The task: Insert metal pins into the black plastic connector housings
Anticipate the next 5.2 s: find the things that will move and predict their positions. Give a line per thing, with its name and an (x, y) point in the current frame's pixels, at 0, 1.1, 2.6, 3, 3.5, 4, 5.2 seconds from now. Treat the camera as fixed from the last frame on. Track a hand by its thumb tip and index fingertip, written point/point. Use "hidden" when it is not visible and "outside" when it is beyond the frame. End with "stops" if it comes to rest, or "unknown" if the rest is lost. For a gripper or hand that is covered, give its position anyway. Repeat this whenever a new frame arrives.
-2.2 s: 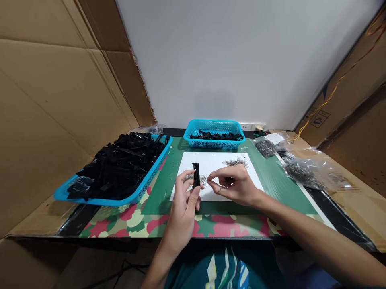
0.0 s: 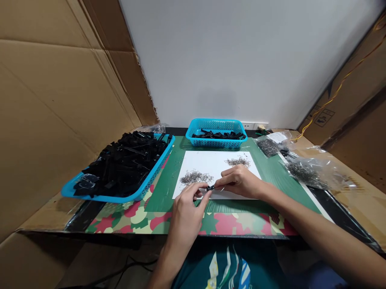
black plastic connector housing: (210, 188) (209, 191) (213, 188) (212, 191) (211, 191) (212, 191) (236, 137)
thin metal pick tool: (222, 190) (215, 185) (218, 181) (218, 168) (215, 171) (215, 174) hidden
left hand: (209, 191)/(209, 188) (209, 193)/(212, 188) (212, 194)/(212, 189) (211, 194)/(213, 188) (212, 194)/(214, 188) (211, 195)/(214, 190) (167, 171)/(168, 165)
right hand: (218, 187)/(214, 192) (218, 187)/(213, 191) (221, 180)/(215, 186) (210, 173)/(213, 178) (208, 177)/(213, 185) (210, 180)/(214, 188) (238, 139)/(236, 136)

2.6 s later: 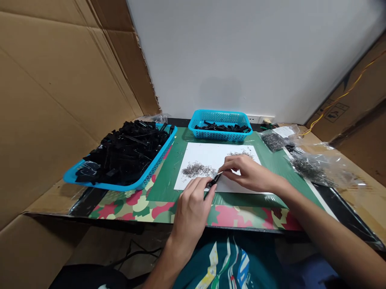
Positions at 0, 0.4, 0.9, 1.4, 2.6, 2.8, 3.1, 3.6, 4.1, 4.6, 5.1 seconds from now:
black plastic connector housing: (214, 181) (213, 183) (213, 183) (213, 183) (240, 129) hidden hidden hidden hidden hidden hidden
black plastic connector housing: hidden hidden hidden hidden hidden hidden hidden (94, 135) (209, 163) (223, 168) (214, 166)
thin metal pick tool: (220, 173) (220, 160) (217, 163) (217, 166) hidden hidden hidden hidden hidden hidden hidden
left hand: (213, 186)/(214, 181) (212, 186)/(215, 180) (213, 186)/(216, 180) (212, 188)/(216, 182) (167, 162)/(169, 155) (140, 151)/(138, 143) (135, 153)/(133, 152) (97, 138)/(92, 125) (211, 164)/(212, 166) (236, 169)/(230, 175) (231, 165)/(222, 174)
right hand: (223, 172)/(217, 178) (212, 165)/(215, 170) (210, 169)/(215, 177) (212, 172)/(216, 180) (242, 132)/(239, 129) (250, 136)/(245, 139) (252, 150)/(253, 154) (249, 150)/(249, 152) (250, 144)/(252, 149) (232, 170)/(233, 171) (227, 167)/(222, 165)

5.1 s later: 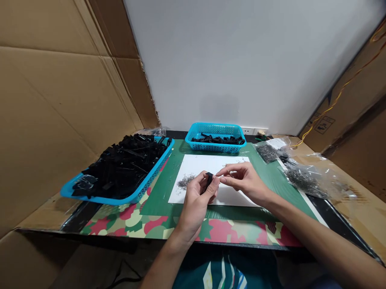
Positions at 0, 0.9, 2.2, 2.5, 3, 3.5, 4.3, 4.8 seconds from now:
black plastic connector housing: (207, 180) (212, 183) (223, 192) (223, 192) (221, 192) (221, 192) (221, 192) (198, 180)
thin metal pick tool: hidden hidden (230, 179) (229, 180) (229, 181) (229, 178) (229, 174) (222, 178)
left hand: (223, 178)/(215, 187) (218, 187)/(221, 173) (222, 200)/(227, 194) (223, 201)/(227, 195) (222, 199)/(226, 194) (220, 199)/(226, 195) (220, 198)/(227, 190) (202, 184)/(204, 174)
right hand: (219, 180)/(215, 178) (226, 171)/(226, 174) (231, 186)/(231, 190) (229, 184)/(230, 189) (226, 183)/(230, 191) (228, 169)/(225, 172) (224, 174)/(229, 178) (224, 167)/(223, 172)

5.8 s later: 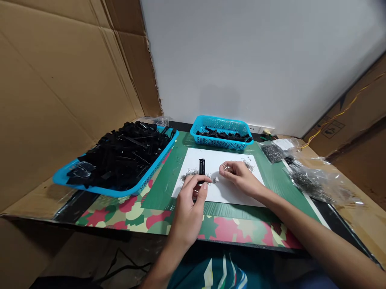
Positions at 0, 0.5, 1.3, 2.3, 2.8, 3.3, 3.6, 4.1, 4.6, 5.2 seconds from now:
black plastic connector housing: (202, 170) (209, 174) (211, 175) (214, 175) (216, 176) (216, 190) (221, 188) (221, 188) (225, 189) (223, 193)
thin metal pick tool: (227, 168) (227, 172) hidden (227, 204) (230, 205) hidden hidden hidden hidden (226, 174)
left hand: (207, 182)/(211, 181) (216, 183)/(218, 184) (212, 184)/(218, 188) (212, 188)/(211, 168) (214, 190)/(214, 170) (213, 184)/(220, 180) (215, 186)/(216, 179) (216, 194)/(217, 194) (219, 196)/(222, 193) (218, 198)/(222, 198)
right hand: (220, 172)/(221, 177) (217, 176)/(219, 181) (224, 185)/(224, 188) (222, 190)/(217, 195) (222, 193)/(221, 199) (223, 191)/(219, 193) (225, 189)/(222, 194) (227, 184)/(225, 185) (232, 166)/(231, 174) (222, 179)/(222, 189)

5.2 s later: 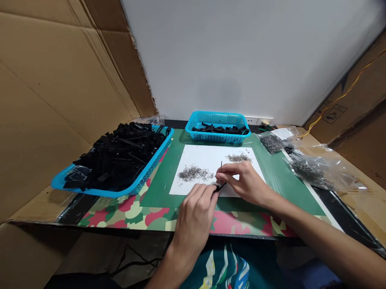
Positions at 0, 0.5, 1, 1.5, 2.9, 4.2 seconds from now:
black plastic connector housing: (220, 188) (221, 185) (218, 178) (240, 128) hidden hidden
black plastic connector housing: hidden hidden hidden hidden (176, 147) (217, 172)
thin metal pick tool: (221, 169) (227, 162) hidden hidden hidden hidden
left hand: (214, 193)/(219, 192) (214, 191)/(217, 187) (211, 187)/(212, 182) (180, 174)/(179, 168) (180, 163)/(183, 160) (224, 180)/(223, 189)
right hand: (217, 174)/(218, 185) (223, 165)/(224, 176) (228, 169)/(222, 170) (244, 132)/(241, 130) (250, 151)/(256, 154) (223, 179)/(219, 182)

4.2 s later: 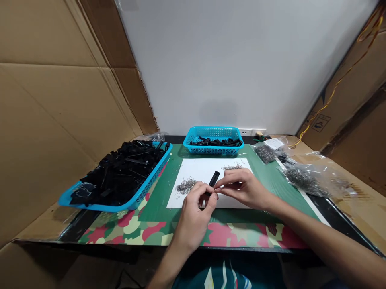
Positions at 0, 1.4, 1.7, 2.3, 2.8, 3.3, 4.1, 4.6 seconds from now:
black plastic connector housing: (212, 183) (218, 193) (219, 194) (217, 195) (218, 195) (218, 194) (188, 178) (196, 179)
thin metal pick tool: hidden (225, 183) (226, 186) (226, 178) (226, 171) (225, 172) (221, 177) (219, 179)
left hand: (218, 191)/(217, 200) (219, 197)/(222, 210) (220, 199)/(223, 209) (219, 199)/(223, 197) (219, 200)/(224, 198) (216, 199)/(222, 203) (194, 186)/(197, 187) (202, 189)/(204, 190)
right hand: (216, 190)/(214, 193) (222, 186)/(227, 190) (224, 187)/(229, 191) (224, 172)/(223, 175) (216, 177)/(224, 180) (216, 177)/(222, 182) (213, 185)/(212, 186) (214, 184)/(213, 186)

